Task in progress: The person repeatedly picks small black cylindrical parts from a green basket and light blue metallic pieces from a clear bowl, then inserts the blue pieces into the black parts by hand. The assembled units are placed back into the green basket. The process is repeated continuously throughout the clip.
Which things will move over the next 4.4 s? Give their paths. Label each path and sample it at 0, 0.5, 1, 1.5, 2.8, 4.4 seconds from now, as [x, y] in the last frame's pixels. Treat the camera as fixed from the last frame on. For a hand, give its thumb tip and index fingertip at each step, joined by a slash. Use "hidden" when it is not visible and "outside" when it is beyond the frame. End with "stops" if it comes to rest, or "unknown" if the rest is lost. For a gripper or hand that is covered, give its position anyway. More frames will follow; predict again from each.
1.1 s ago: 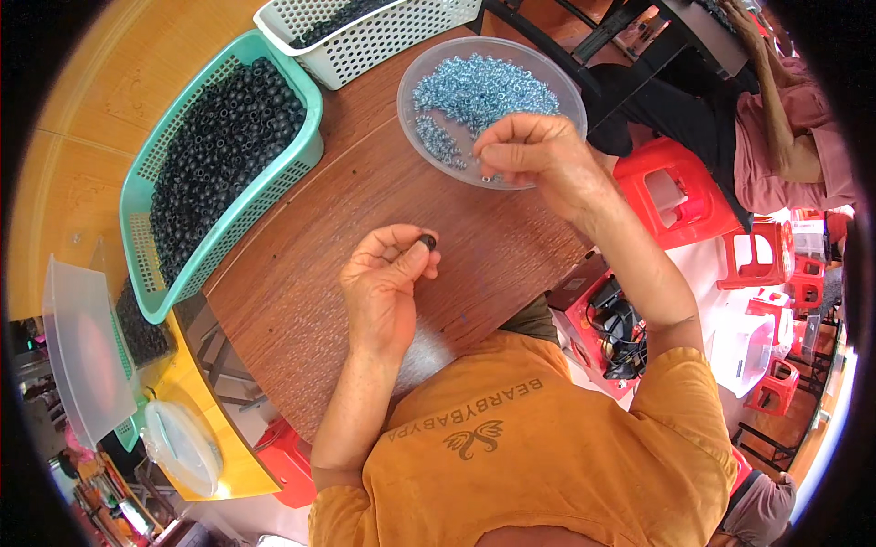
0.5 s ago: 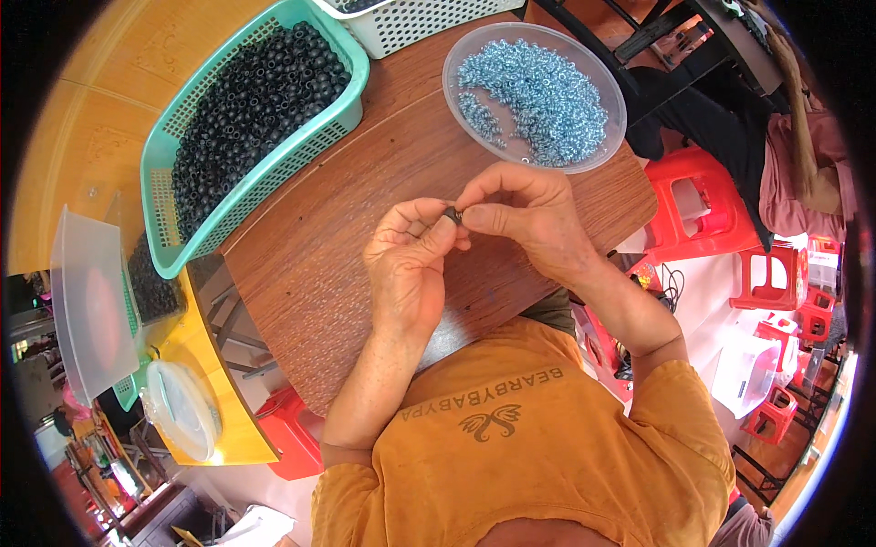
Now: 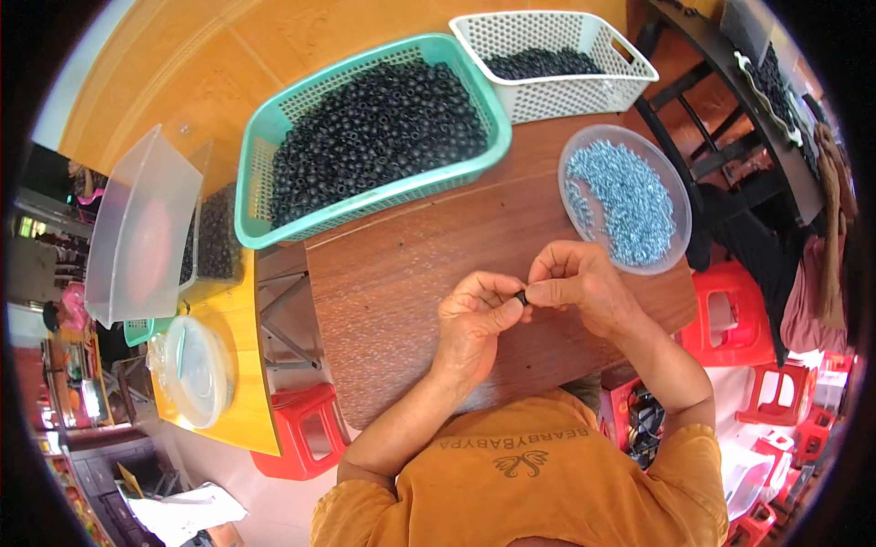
small black cylindrical part: [521, 297] [489, 286] [492, 287] [492, 286] [522, 303] [543, 298]
light blue metallic piece: [521, 286] [492, 285] [493, 286] [495, 286] hidden hidden
left hand: [519, 304]/[512, 288] [482, 289]/[481, 280] [484, 289]/[481, 282] [483, 289]/[481, 281] [516, 309]/[512, 292] [524, 300]/[526, 291]
right hand: [535, 291]/[536, 286] [406, 130]/[400, 129] [376, 146]/[374, 154] [381, 150]/[378, 152] [544, 307]/[538, 298] [547, 312]/[560, 292]

